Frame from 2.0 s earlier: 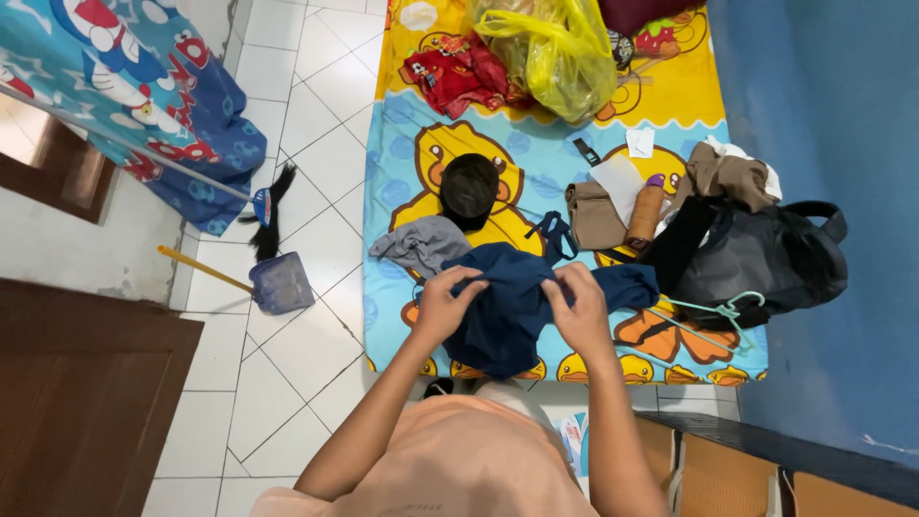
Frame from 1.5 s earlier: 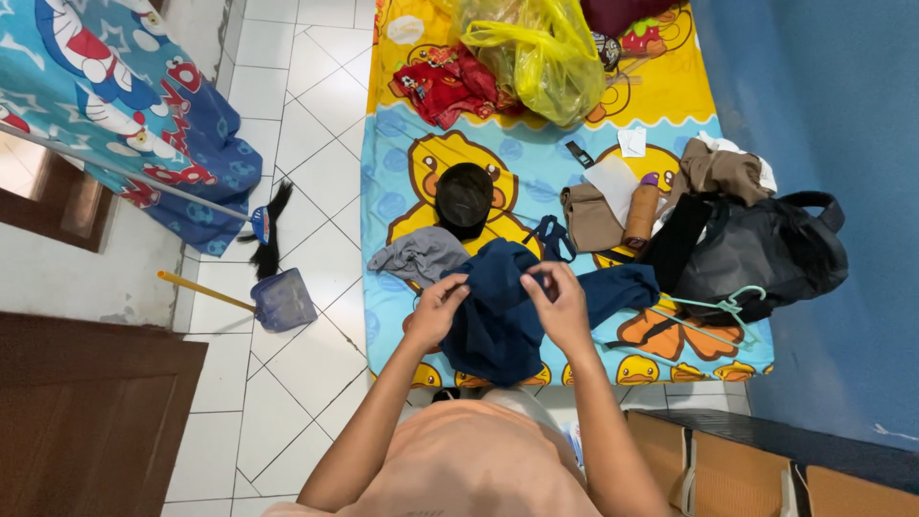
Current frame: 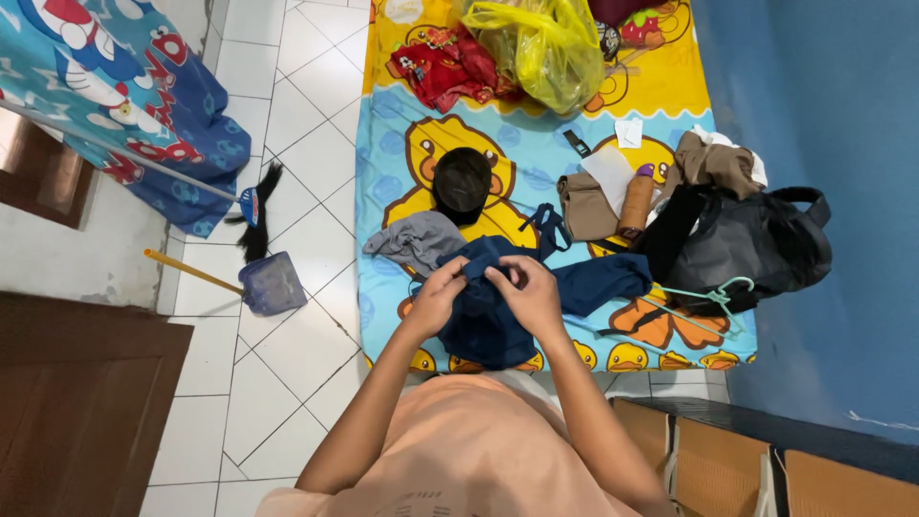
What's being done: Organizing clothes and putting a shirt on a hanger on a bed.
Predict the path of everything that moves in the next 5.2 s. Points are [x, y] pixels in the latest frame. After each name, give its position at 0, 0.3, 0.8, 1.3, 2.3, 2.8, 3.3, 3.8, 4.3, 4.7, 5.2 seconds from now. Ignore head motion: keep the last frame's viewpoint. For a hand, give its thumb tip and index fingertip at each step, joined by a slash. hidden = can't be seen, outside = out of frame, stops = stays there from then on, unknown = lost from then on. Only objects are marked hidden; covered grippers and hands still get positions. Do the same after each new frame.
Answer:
navy blue garment: [495, 304] [495, 303] [495, 289] [511, 294] [482, 270] [505, 295] [553, 330] [569, 335] [530, 277] [513, 277] [503, 274]
left hand: [466, 280]/[471, 280] [458, 271]/[454, 265] [448, 308]/[447, 291] [419, 273]/[419, 274] [461, 293]/[445, 257] [499, 329]/[495, 302] [527, 374]/[513, 335] [501, 290]/[497, 284] [462, 220]/[457, 214] [450, 225]/[446, 228] [480, 214]/[472, 220]
right hand: [490, 272]/[501, 265] [511, 268]/[501, 267] [531, 286]/[548, 292] [608, 299]/[603, 304] [501, 350]/[510, 328] [542, 335]/[541, 337] [653, 339]/[633, 330] [727, 324]/[710, 311] [646, 268]/[637, 273] [585, 264]/[581, 264] [581, 266]/[579, 265]

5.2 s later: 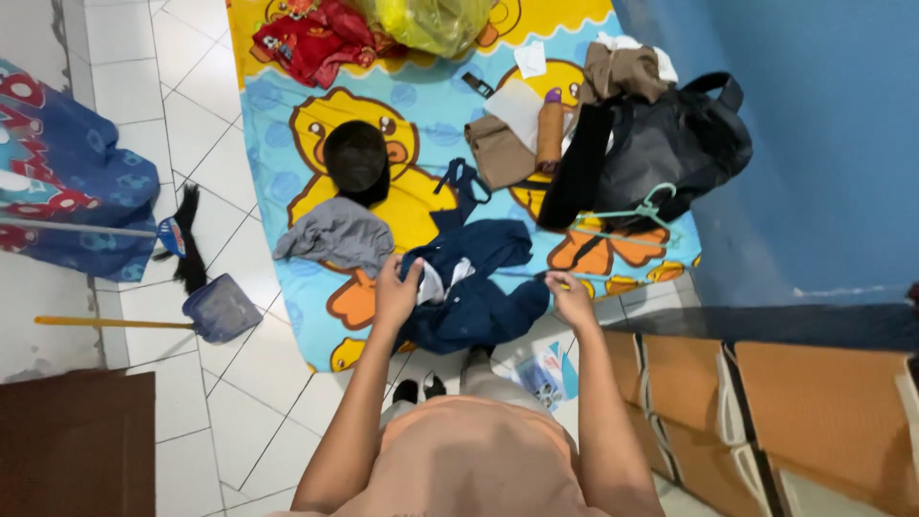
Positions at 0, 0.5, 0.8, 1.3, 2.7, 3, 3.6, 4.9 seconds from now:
navy blue garment: [471, 292] [455, 284] [454, 281] [453, 280] [477, 289] stops
mint green plastic hanger: [632, 221] [638, 213] [638, 205] [619, 219] [480, 215] [382, 191] [350, 202] [359, 250]
navy necktie with badge: [459, 190] [459, 190] [459, 190] [459, 190] [459, 190] [459, 190] [485, 154] [418, 272]
left hand: [419, 260]/[413, 265] [452, 218]/[436, 213] [474, 201]/[459, 196] [473, 199]/[459, 196] [462, 221]/[461, 221] [382, 223]/[384, 227] [361, 253]/[372, 261] [406, 255]/[381, 272]
right hand: [547, 280]/[547, 276] [621, 227]/[654, 215] [625, 213]/[658, 199] [619, 222]/[635, 219] [505, 201]/[514, 190] [508, 187]/[514, 185] [485, 169]/[492, 166] [441, 281]/[445, 273]

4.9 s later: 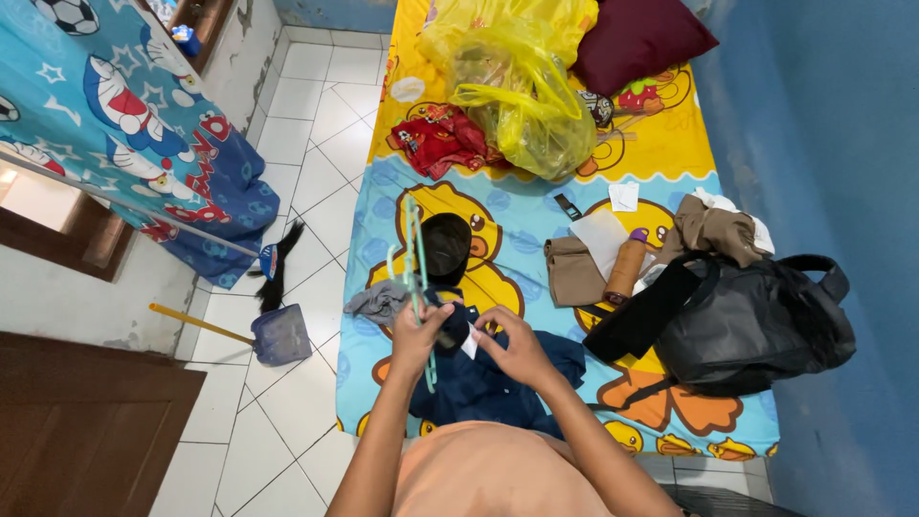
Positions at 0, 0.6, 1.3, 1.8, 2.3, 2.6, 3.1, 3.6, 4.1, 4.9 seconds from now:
mint green plastic hanger: [416, 284] [436, 277] [416, 289] [418, 294] [422, 304] [431, 293] [443, 302] [431, 295] [434, 295] [440, 295]
navy necktie with badge: [454, 325] [463, 317] [479, 310] [483, 313] [454, 316] [440, 314] [452, 317] [445, 307] [457, 304] [460, 306]
left hand: [448, 306]/[421, 316] [461, 316]/[434, 328] [455, 308]/[426, 327] [405, 301]/[411, 327] [407, 310]/[415, 333] [417, 314]/[419, 329] [428, 321]/[429, 332] [418, 313]/[417, 331] stops
right hand: [475, 335]/[480, 329] [476, 320]/[471, 312] [489, 320]/[482, 306] [492, 314]/[491, 299] [455, 306]/[457, 277] [434, 324]/[428, 301] [437, 349]/[427, 342] [447, 306]/[441, 299] [446, 311]/[461, 301] [451, 309]/[454, 314]

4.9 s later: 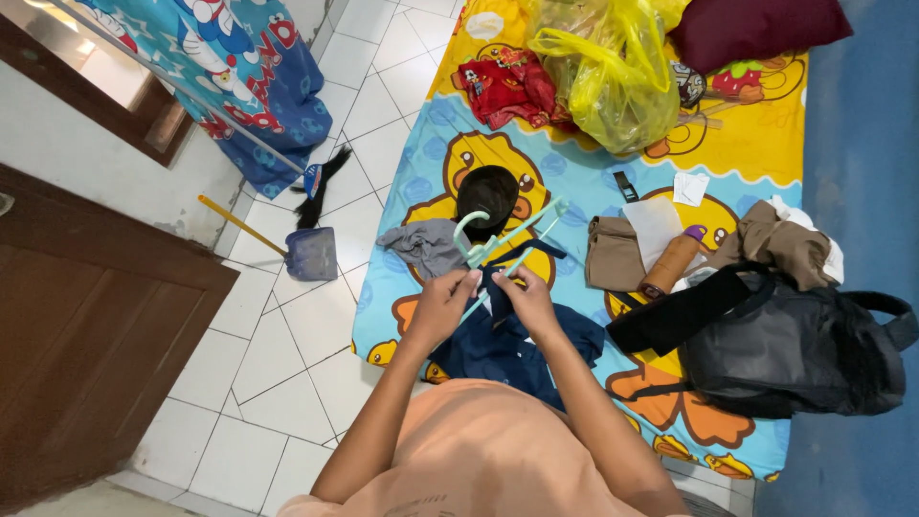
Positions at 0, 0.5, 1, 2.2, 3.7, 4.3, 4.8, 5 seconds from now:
navy blue garment: [510, 348] [510, 348] [510, 348] [478, 309] [448, 325] [460, 322] [458, 333] [467, 339]
mint green plastic hanger: [497, 258] [475, 245] [435, 265] [603, 356] [454, 255] [463, 296] [458, 321] [468, 311]
navy necktie with badge: [505, 276] [506, 285] [612, 298] [570, 281] stops
left hand: [476, 274]/[470, 294] [467, 269]/[458, 279] [421, 276]/[417, 296] [462, 264]/[437, 256] [380, 275]/[380, 251] [355, 268]/[359, 272] [386, 265]/[383, 267] [430, 292]/[427, 286]
right hand: [498, 276]/[498, 282] [512, 275]/[513, 281] [609, 284]/[629, 283] [625, 371]/[597, 392] [461, 278]/[448, 294] [488, 311]/[493, 322] [469, 336]/[483, 333] [474, 320]/[482, 309]

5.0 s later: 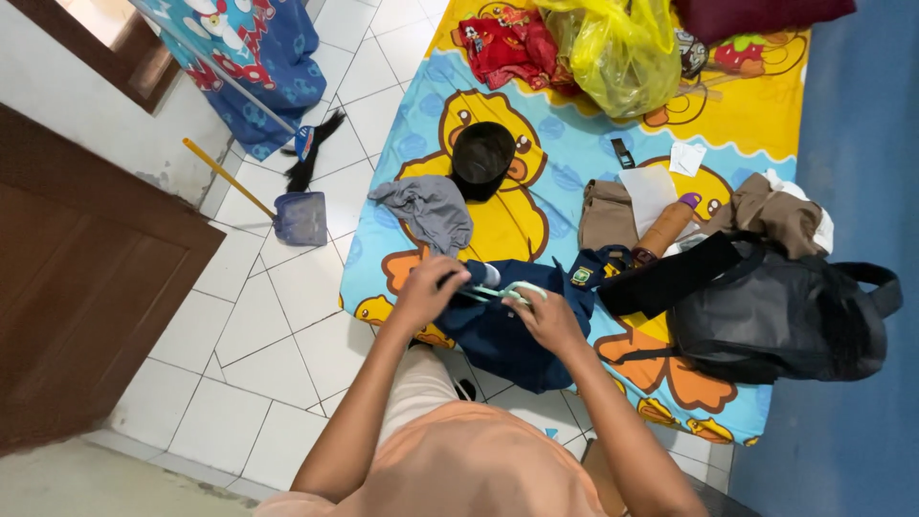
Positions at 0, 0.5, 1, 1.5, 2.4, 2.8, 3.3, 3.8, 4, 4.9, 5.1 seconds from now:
navy blue garment: [510, 322] [505, 327] [511, 326] [512, 316] [516, 315] [499, 318] [493, 315] stops
mint green plastic hanger: [500, 293] [519, 294] [524, 294] [522, 300] [501, 351] [489, 369] [485, 371] [491, 360] [498, 346] [500, 330] [500, 324]
left hand: [464, 274]/[461, 269] [483, 296]/[483, 291] [479, 297]/[480, 289] [491, 305]/[492, 297] [462, 307]/[466, 290] [477, 320]/[460, 326] [467, 308]/[476, 300] [488, 304]/[491, 308] [483, 302]/[486, 296] [495, 294]/[501, 285] [494, 288]/[501, 281]
right hand: [507, 302]/[513, 291] [530, 300]/[551, 279] [572, 294]/[572, 285] [550, 298]/[546, 292] [538, 349]/[521, 320] [533, 335]/[527, 333] [518, 317]/[511, 317] [508, 304]/[505, 297] [498, 309]/[497, 304] [506, 298]/[512, 293] [509, 294]/[513, 288]

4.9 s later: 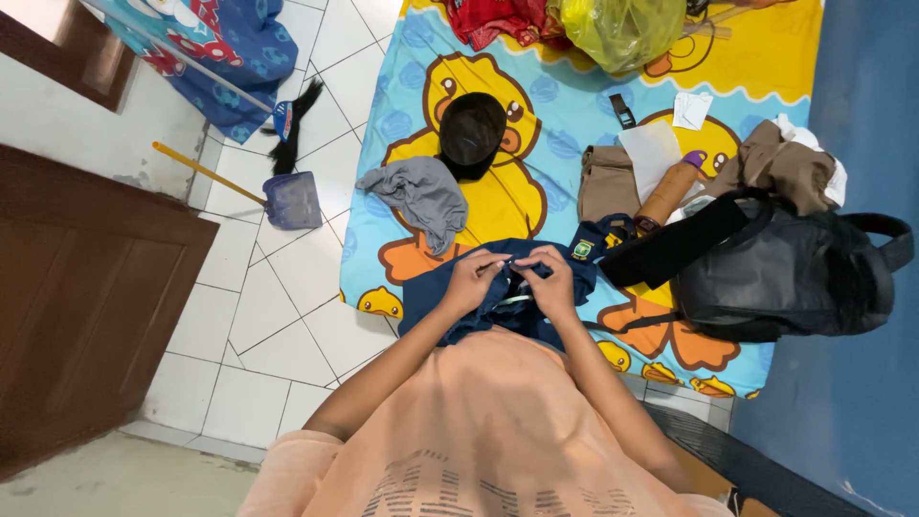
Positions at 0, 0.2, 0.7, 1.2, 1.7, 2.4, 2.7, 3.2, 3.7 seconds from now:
navy blue garment: [500, 290] [500, 290] [505, 293] [501, 296] [505, 296] [517, 282] [520, 272] [531, 276] [528, 282]
mint green plastic hanger: [510, 302] [510, 296] [505, 273] [507, 275] [502, 248] [549, 202] [554, 201] [568, 200] [539, 221]
left hand: [503, 266]/[509, 256] [502, 260]/[509, 252] [494, 243]/[499, 238] [500, 279]/[511, 263] [498, 232]/[496, 227] [519, 178]/[521, 153] [466, 191]/[466, 178] [485, 236]/[489, 228] [499, 219]/[497, 205]
right hand: [515, 269]/[521, 264] [517, 264]/[522, 258] [526, 241]/[531, 233] [525, 250]/[530, 248] [548, 268]/[534, 242] [562, 237]/[570, 226] [583, 238]/[590, 231] [590, 234]/[599, 226] [570, 248]/[578, 235]

